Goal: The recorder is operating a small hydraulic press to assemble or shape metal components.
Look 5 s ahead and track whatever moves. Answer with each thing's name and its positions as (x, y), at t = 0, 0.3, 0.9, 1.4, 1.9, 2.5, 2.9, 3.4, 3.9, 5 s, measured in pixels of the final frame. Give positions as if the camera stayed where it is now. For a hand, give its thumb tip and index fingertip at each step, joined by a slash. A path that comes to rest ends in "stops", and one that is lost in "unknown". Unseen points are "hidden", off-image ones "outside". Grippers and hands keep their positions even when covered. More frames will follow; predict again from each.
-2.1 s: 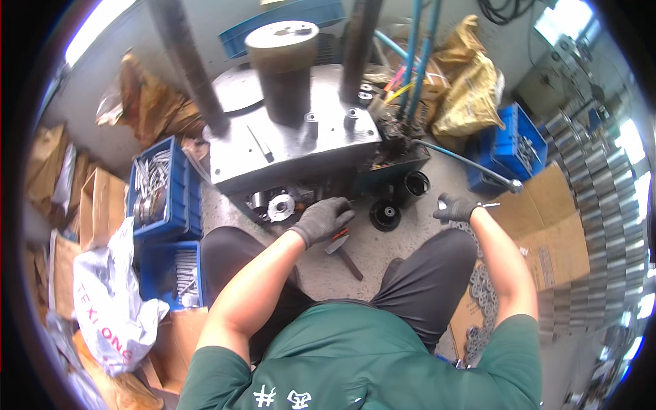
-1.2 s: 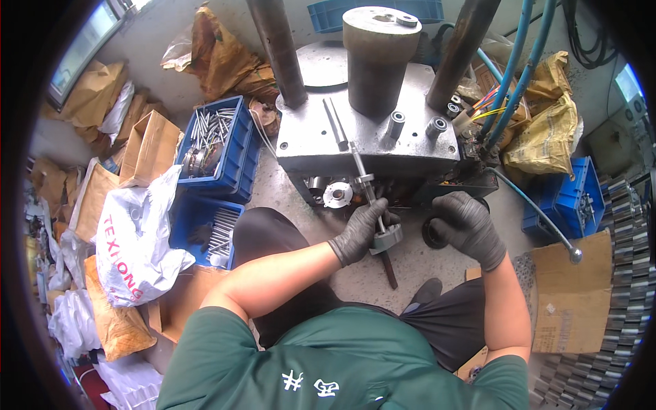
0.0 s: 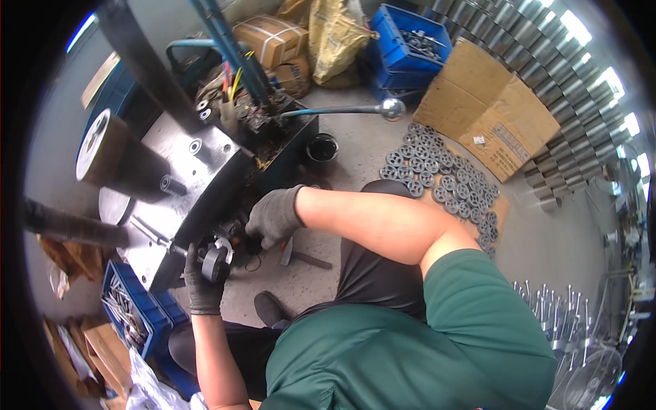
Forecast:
blue press lever with chrome ball knob: (343, 110) (343, 110) (343, 110) (343, 110) (343, 110) (324, 131) (324, 136) (323, 137) (323, 136) (308, 96)
stepped steel shaft: (193, 255) (193, 259) (64, 201) (72, 121) (74, 118) (80, 119) (86, 123) stops
gray metal gear wheel: (213, 262) (219, 262) (89, 189) (92, 132) (93, 131) stops
steel sleeve tube: (150, 231) (126, 234) hidden hidden hidden hidden (68, 80) (70, 81) (70, 75) (74, 86)
small ball bearing: (171, 246) (168, 251) (49, 202) (63, 113) (65, 110) (74, 113) hidden hidden hidden hidden
left hand: (190, 244)/(205, 240) (199, 247)/(204, 240) (76, 178)/(84, 180) (87, 113)/(89, 121) (89, 109)/(88, 120) (81, 101)/(70, 111) (69, 112)/(84, 106) (71, 113)/(84, 105) (68, 113)/(82, 104) (71, 113)/(75, 104)
right hand: (268, 246)/(263, 237) (270, 253)/(262, 241) (276, 252)/(261, 242) (276, 250)/(262, 240) (269, 210)/(247, 196) (374, 190)/(367, 173) (361, 197)/(372, 182) (359, 192)/(367, 181) (355, 191)/(364, 174) (322, 41)/(315, 31)

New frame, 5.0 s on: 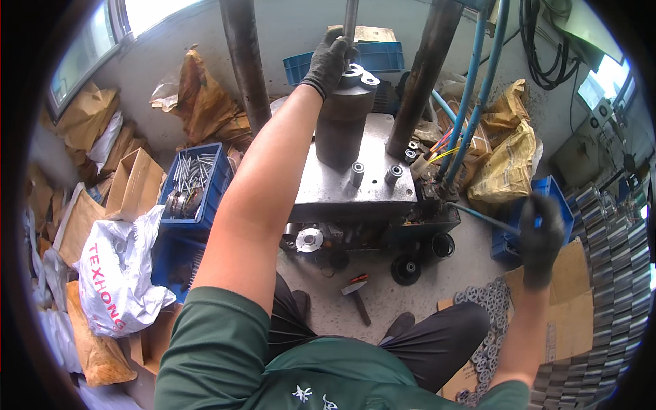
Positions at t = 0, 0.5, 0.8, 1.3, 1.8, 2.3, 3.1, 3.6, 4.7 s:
blue press lever with chrome ball knob: (490, 219) (480, 233) (472, 246) (474, 245) (473, 245) (475, 243) (477, 242) (478, 239) (498, 182)
stepped steel shaft: (347, 59) (350, 50) (349, 51) (350, 52) (347, 60) (346, 58) (347, 59) (343, 59) (324, 62)
gray metal gear wheel: (348, 75) (350, 74) (350, 74) (350, 74) (349, 74) (349, 74) (348, 75) (346, 72) (327, 68)
steel sleeve tube: (351, 18) (353, 19) (352, 21) (352, 20) (351, 22) (350, 23) (350, 23) (347, 21) (325, 20)
left hand: (347, 38)/(349, 35) (363, 49)/(350, 37) (365, 53)/(352, 38) (365, 50)/(353, 43) (353, 36)/(354, 43) (353, 44)/(354, 47) (354, 43)/(354, 47) (349, 46)/(350, 46) (312, 44)/(318, 42)
right hand: (531, 205)/(533, 197) (496, 261)/(496, 244) (478, 296)/(479, 289) (483, 292)/(481, 284) (482, 292)/(481, 287) (488, 285)/(485, 273) (489, 283)/(486, 274) (499, 268)/(500, 258) (528, 134)/(528, 132)

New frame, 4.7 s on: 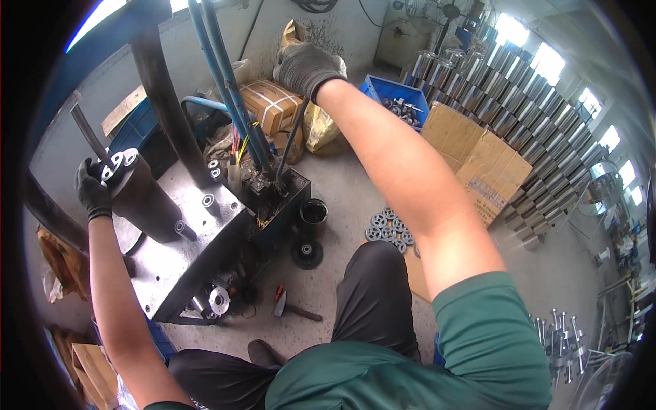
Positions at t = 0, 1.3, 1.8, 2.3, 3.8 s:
blue press lever with chrome ball knob: (292, 131) (306, 186) stops
small ball bearing: (179, 227) hidden (210, 240) (235, 250) (132, 158)
left hand: (92, 159)/(96, 151) (188, 225)/(184, 223) (213, 242)/(210, 234) (157, 221)/(151, 212) (118, 149)/(109, 148)
right hand: (283, 69)/(287, 67) (272, 276)/(260, 269) (251, 256)/(240, 233) (240, 260)/(236, 248) (133, 160)/(134, 149)

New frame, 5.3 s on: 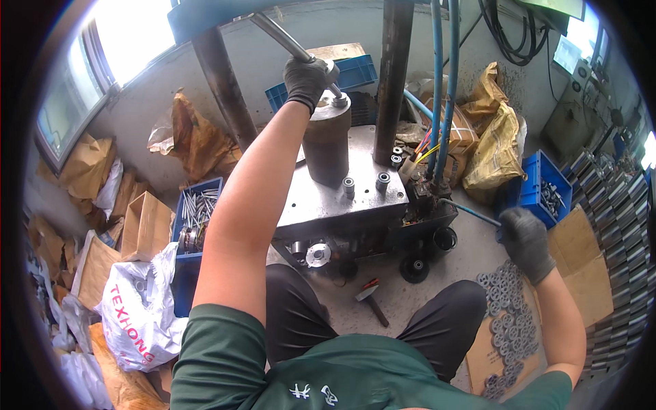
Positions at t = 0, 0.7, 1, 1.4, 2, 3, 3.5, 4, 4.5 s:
blue press lever with chrome ball knob: (478, 214) (478, 170) (477, 173) (479, 189) (466, 216) (470, 232) (469, 227) (470, 231) (468, 225)
gray metal gear wheel: (325, 73) (327, 71) (331, 68) (337, 63) stops
steel sleeve tube: (281, 36) (294, 25) (312, 22) (333, 24) (335, 24) (332, 23) (332, 27) (333, 31) (334, 32)
left hand: (329, 63)/(320, 68) (332, 62)/(323, 64) (337, 59)/(327, 58) (346, 53)/(336, 50) (351, 58)/(338, 51) (347, 57)/(335, 50) (343, 53)/(336, 52) stops
right hand: (503, 226)/(502, 222) (491, 118)/(493, 117) (493, 125)/(493, 120) (500, 158)/(500, 144) (487, 246)/(480, 235) (486, 274)/(485, 269) (489, 267)/(484, 261) (486, 277)/(481, 271) (489, 266)/(485, 257)

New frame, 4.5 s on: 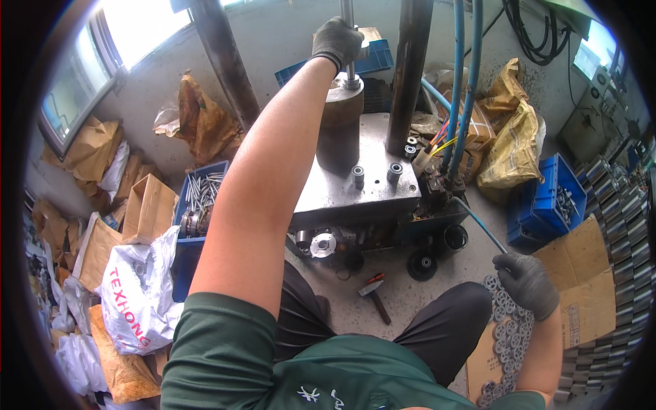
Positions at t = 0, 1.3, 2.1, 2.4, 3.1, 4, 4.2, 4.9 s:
blue press lever with chrome ball knob: (484, 228) (493, 187) (498, 220) stops
stepped steel shaft: (351, 63) (336, 133) (340, 215) (353, 264) (483, 315) hidden hidden hidden
gray metal gear wheel: (353, 46) (351, 141) (340, 213) (354, 258) (477, 325) hidden hidden hidden
steel sleeve tube: (347, 11) (258, 134) (329, 181) (331, 187) stops
small ball bearing: hidden hidden (333, 198) (354, 241) (489, 303) hidden hidden hidden
small ball bearing: (352, 83) hidden (341, 237) (342, 283) (453, 341) hidden hidden hidden
left hand: (360, 38)/(353, 36) (344, 125)/(337, 114) (337, 190)/(353, 206) (360, 228)/(371, 246) (433, 263)/(440, 259) (421, 287)/(429, 282) (421, 286)/(431, 280) (277, 251)/(277, 247)
right hand: (502, 273)/(498, 263) (525, 140)/(525, 135) (421, 259)/(429, 252) (380, 267)/(383, 263) (496, 315)/(481, 305) outside outside (512, 280)/(514, 273)

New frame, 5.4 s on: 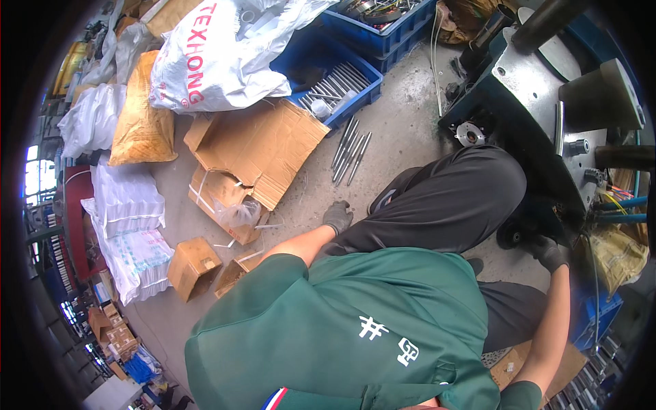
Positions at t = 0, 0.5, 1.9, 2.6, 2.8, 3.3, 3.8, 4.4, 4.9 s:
stepped steel shaft: hidden (361, 153) hidden (599, 148) (596, 183) (592, 193) (583, 207) (585, 219) (566, 240)
small ball bearing: hidden hidden hidden hidden (605, 182) (608, 187) (603, 212) (586, 216) (576, 224)
left hand: (351, 213)/(346, 205) (360, 182)/(360, 178) outside/(548, 7) (582, 181)/(579, 179) (576, 206)/(574, 202) (577, 198)/(568, 201) (565, 212)/(561, 205) (562, 227)/(565, 213) (553, 220)/(555, 217)
right hand: (529, 245)/(528, 240) (540, 256)/(538, 255) (542, 231)/(540, 228) (594, 193)/(606, 189) (590, 182)/(600, 177) (609, 194)/(608, 188) (610, 225)/(611, 213) (599, 214)/(586, 202) (572, 225)/(571, 229)

